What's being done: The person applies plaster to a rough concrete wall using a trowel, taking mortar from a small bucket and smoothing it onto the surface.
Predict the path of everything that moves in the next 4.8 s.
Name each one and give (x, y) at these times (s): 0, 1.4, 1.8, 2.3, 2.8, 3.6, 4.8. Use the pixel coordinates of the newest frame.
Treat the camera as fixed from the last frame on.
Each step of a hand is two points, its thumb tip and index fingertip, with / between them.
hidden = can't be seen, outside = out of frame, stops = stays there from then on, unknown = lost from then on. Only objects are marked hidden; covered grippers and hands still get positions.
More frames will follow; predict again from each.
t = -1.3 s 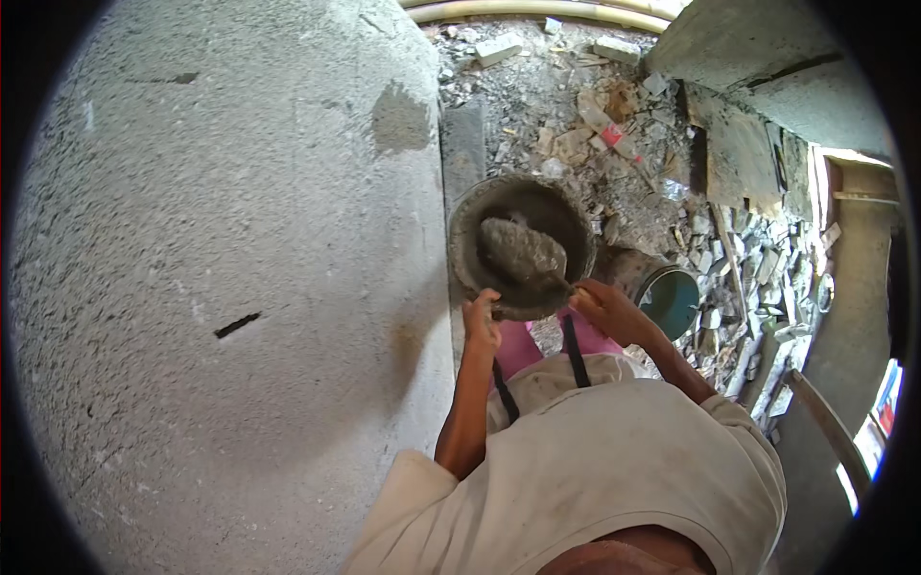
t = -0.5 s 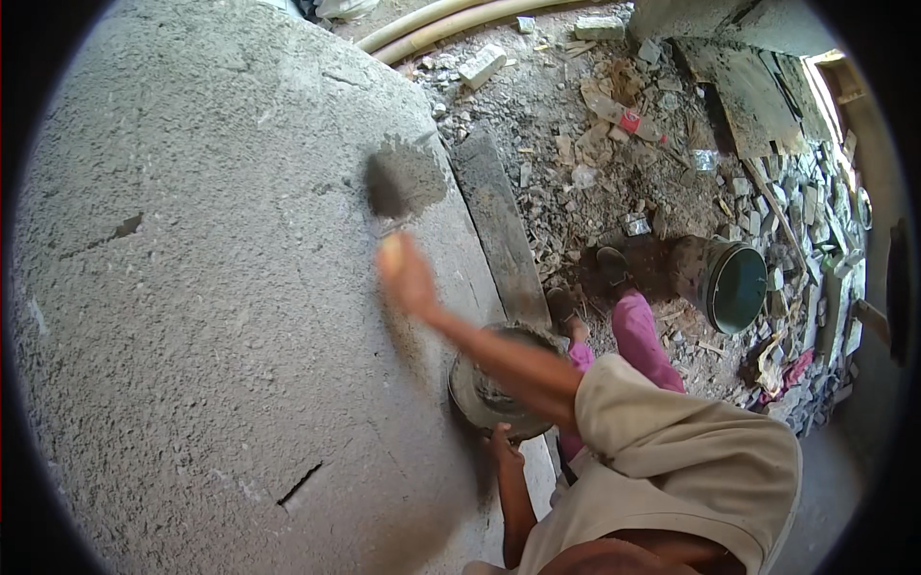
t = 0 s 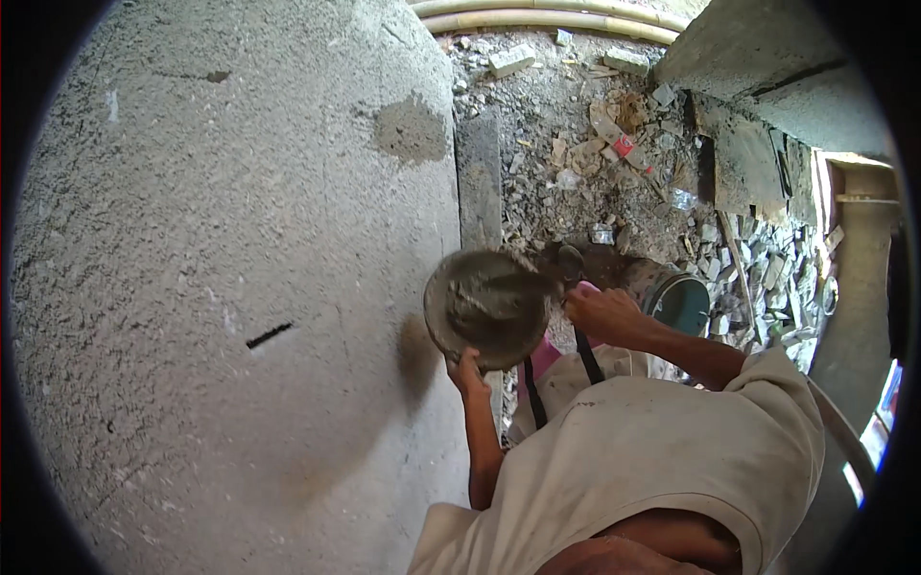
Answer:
small gray mortar bucket: (486, 309) (450, 332) (475, 293) (495, 262) (449, 315) (496, 270) (443, 300)
wooden-handled trowel: (530, 286) (326, 180) (503, 277) (550, 233) (367, 120) (530, 275) (172, 164)
left hand: (473, 351)/(460, 345) (442, 365)/(427, 356) (455, 332)/(439, 323) (471, 303)/(453, 291) (437, 356)/(412, 346) (471, 310)/(454, 293) (435, 354)/(412, 343)
right hand: (570, 319)/(568, 301) (359, 272)/(362, 242) (526, 310)/(530, 299) (582, 283)/(575, 294) (345, 164)/(371, 147) (550, 279)/(558, 279) (221, 268)/(232, 215)

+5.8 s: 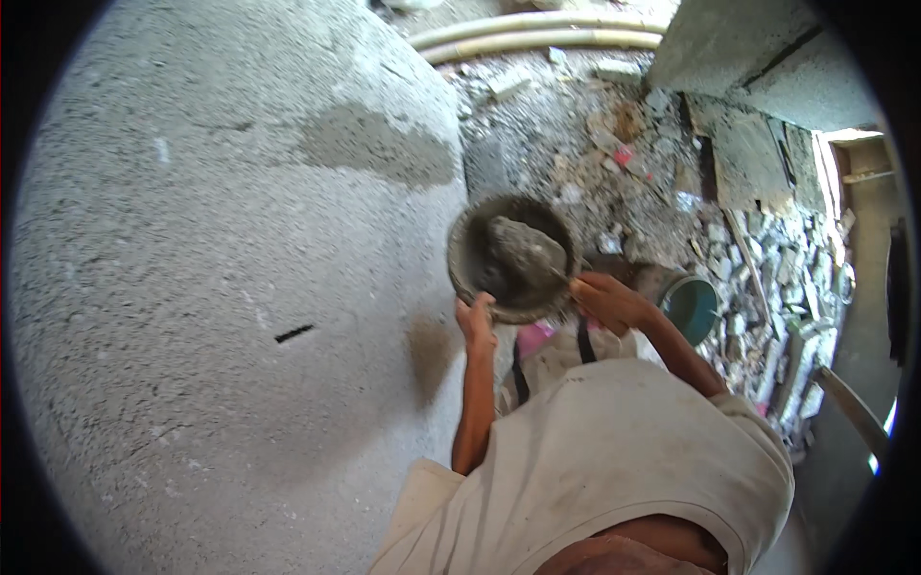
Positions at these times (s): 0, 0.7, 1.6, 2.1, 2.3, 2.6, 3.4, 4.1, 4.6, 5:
small gray mortar bucket: (512, 259) (447, 312) (510, 279) (510, 278) (500, 295) (459, 336) (484, 305) (494, 283) (444, 334) (453, 342)
wooden-handled trowel: (543, 263) (296, 131) (523, 278) (567, 240) (640, 133) (393, 85) (522, 295) (538, 209) (297, 76) (243, 307)
left hand: (489, 297)/(473, 286) (437, 349)/(420, 343) (492, 320)/(471, 305) (495, 321)/(473, 307) (484, 335)/(463, 323) (459, 375)/(443, 369) (473, 345)/(450, 332) (476, 325)/(456, 314) (451, 372)/(425, 362) (445, 376)/(425, 369)
right hand: (579, 286)/(580, 301) (286, 206)/(301, 181) (539, 307)/(543, 302) (618, 275)/(596, 279) (640, 223)/(627, 205) (357, 147)/(374, 130) (539, 292)/(538, 283) (596, 259)/(571, 256) (254, 171)/(275, 121) (340, 376)/(305, 336)

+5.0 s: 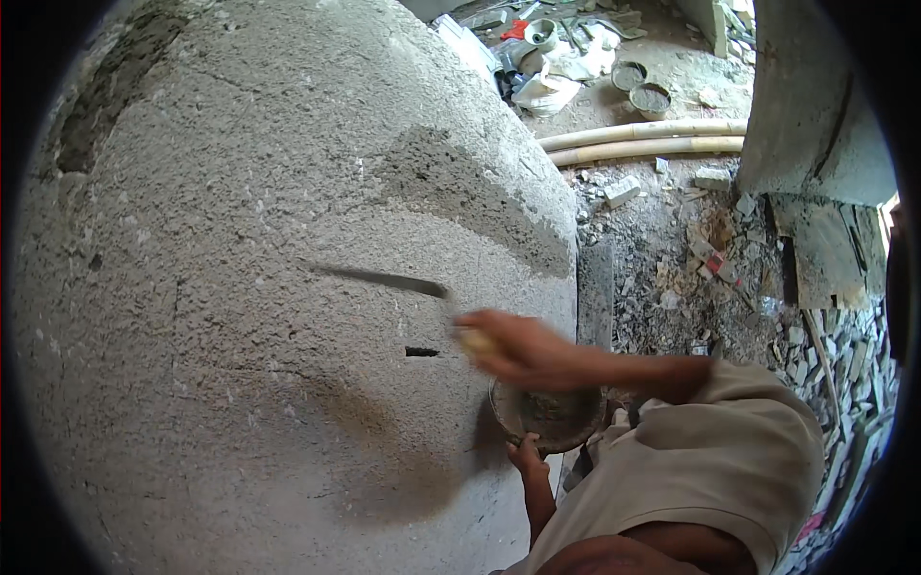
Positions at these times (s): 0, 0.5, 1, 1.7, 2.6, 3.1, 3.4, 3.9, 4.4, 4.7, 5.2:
small gray mortar bucket: (547, 407) (585, 363) (578, 346) (530, 408) (571, 374) (592, 349) (577, 357) (535, 416) (555, 388) (576, 360) (570, 356)
wooden-handled trowel: (419, 289) (601, 362) (617, 269) (244, 245) (595, 361) (610, 362) (619, 253) (411, 199) (582, 364) (595, 364) (629, 212)
left hand: (532, 435)/(515, 427) (564, 390)/(552, 386) (560, 380)/(545, 377) (518, 444)/(497, 438) (556, 405)/(543, 400) (568, 380)/(554, 370) (557, 390)/(544, 381) (523, 437)/(505, 428) (539, 423)/(519, 410) (553, 392)/(533, 381) (550, 391)/(537, 385)
right hand: (476, 360)/(457, 327) (633, 388)/(629, 378) (669, 298)/(654, 312) (263, 336)/(269, 288) (631, 385)/(621, 368) (642, 372)/(641, 388) (663, 295)/(645, 299) (405, 238)/(430, 220) (609, 379)/(609, 370) (611, 376)/(619, 380) (665, 269)/(648, 254)

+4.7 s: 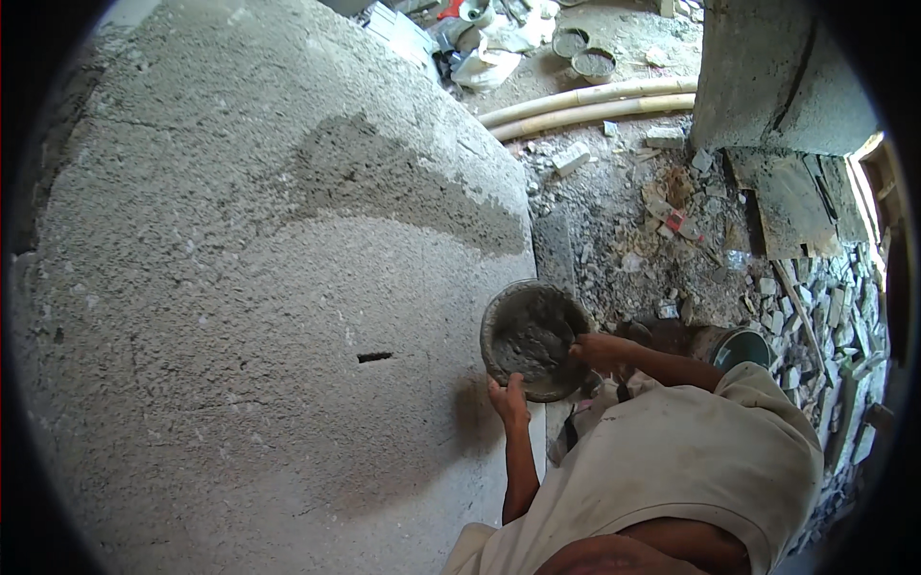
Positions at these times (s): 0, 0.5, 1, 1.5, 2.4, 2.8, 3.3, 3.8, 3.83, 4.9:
small gray mortar bucket: (537, 341) (532, 336) (497, 403) (522, 382) (621, 343) (658, 333) (664, 323) (666, 321) (666, 322) (665, 330)
wooden-handled trowel: (561, 338) (573, 183) (275, 242) (532, 354) (678, 337) (678, 337) (678, 337) (678, 337) (678, 337) (670, 344)
clear plastic cup: hidden hidden hidden hidden (725, 356) (725, 356) (730, 357) (710, 332) (713, 332) (704, 367)
left hand: (518, 375)/(496, 366) (516, 373)/(502, 368) (492, 426)/(472, 419) (512, 417)/(495, 413) (595, 362)/(587, 343) (638, 331)/(633, 315) (647, 320)/(642, 309) (649, 312)/(646, 304) (651, 314)/(646, 304) (649, 325)/(645, 305)
right hand: (575, 353)/(585, 355) (609, 249)/(591, 233) (265, 312)/(274, 263) (569, 386)/(571, 371) (728, 408)/(731, 390) (731, 363)/(726, 344) (736, 363)/(741, 344) (712, 335)/(722, 322) (715, 337)/(728, 325) (675, 361)/(683, 352)

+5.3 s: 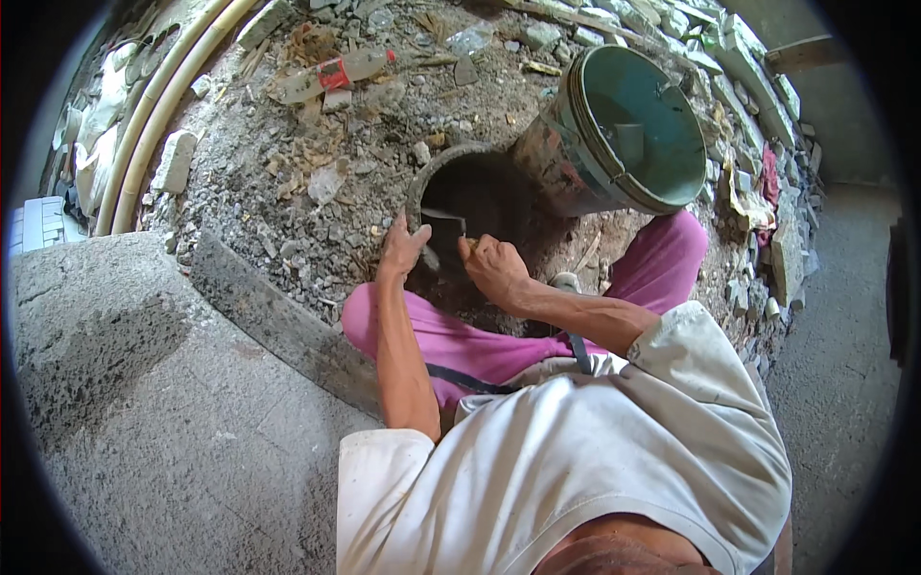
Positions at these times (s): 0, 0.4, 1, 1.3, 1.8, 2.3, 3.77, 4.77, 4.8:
wooden-handled trowel: (455, 220) (482, 217) (495, 238) (480, 241) (480, 218) (470, 235) (477, 242) (489, 215) (490, 229)
left hand: (430, 227)/(410, 198) (427, 228)/(403, 207) (447, 235)/(432, 210) (433, 225)/(422, 209) (430, 223)/(413, 211) (429, 218)/(408, 207) (432, 220)/(412, 206) (431, 218)/(406, 204) (432, 215)/(404, 202)
right hand: (482, 263)/(474, 244) (517, 239)/(503, 220) (516, 267)/(518, 264) (490, 261)/(486, 258) (502, 229)/(501, 236) (516, 261)/(500, 242) (497, 267)/(490, 252) (515, 240)/(507, 233) (515, 245)/(508, 239)

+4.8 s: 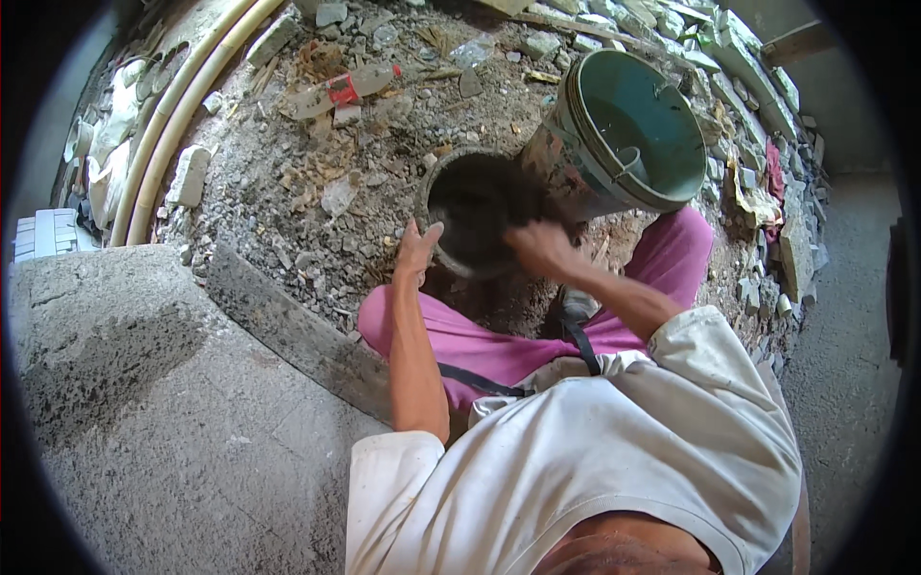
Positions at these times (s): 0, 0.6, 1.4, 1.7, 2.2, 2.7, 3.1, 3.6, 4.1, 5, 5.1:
small gray mortar bucket: (479, 211) (475, 214) (479, 213) (482, 212) (474, 213) (476, 218) (471, 213) (462, 210) (465, 207) (292, 446) (248, 469)
wooden-handled trowel: (495, 231) (479, 189) (466, 221) (503, 224) (477, 231) (491, 243) (474, 233) (507, 185) (532, 179) hidden hidden
left hand: (439, 222)/(412, 211) (443, 226)/(411, 222) (446, 229)/(424, 216) (444, 227)/(416, 212) (442, 230)/(419, 220) (439, 228)/(414, 218) (436, 233)/(412, 222) (423, 226)/(400, 220) (438, 219)/(422, 231) (295, 503)/(271, 495) (266, 535)/(243, 529)
right hand: (520, 247)/(513, 241) (509, 213)/(507, 202) (490, 230)/(488, 240) (523, 250)/(517, 234) (507, 253)/(496, 233) (508, 270)/(505, 250) (503, 252)/(494, 240) (551, 255)/(543, 213) (562, 251)/(562, 219) unknown

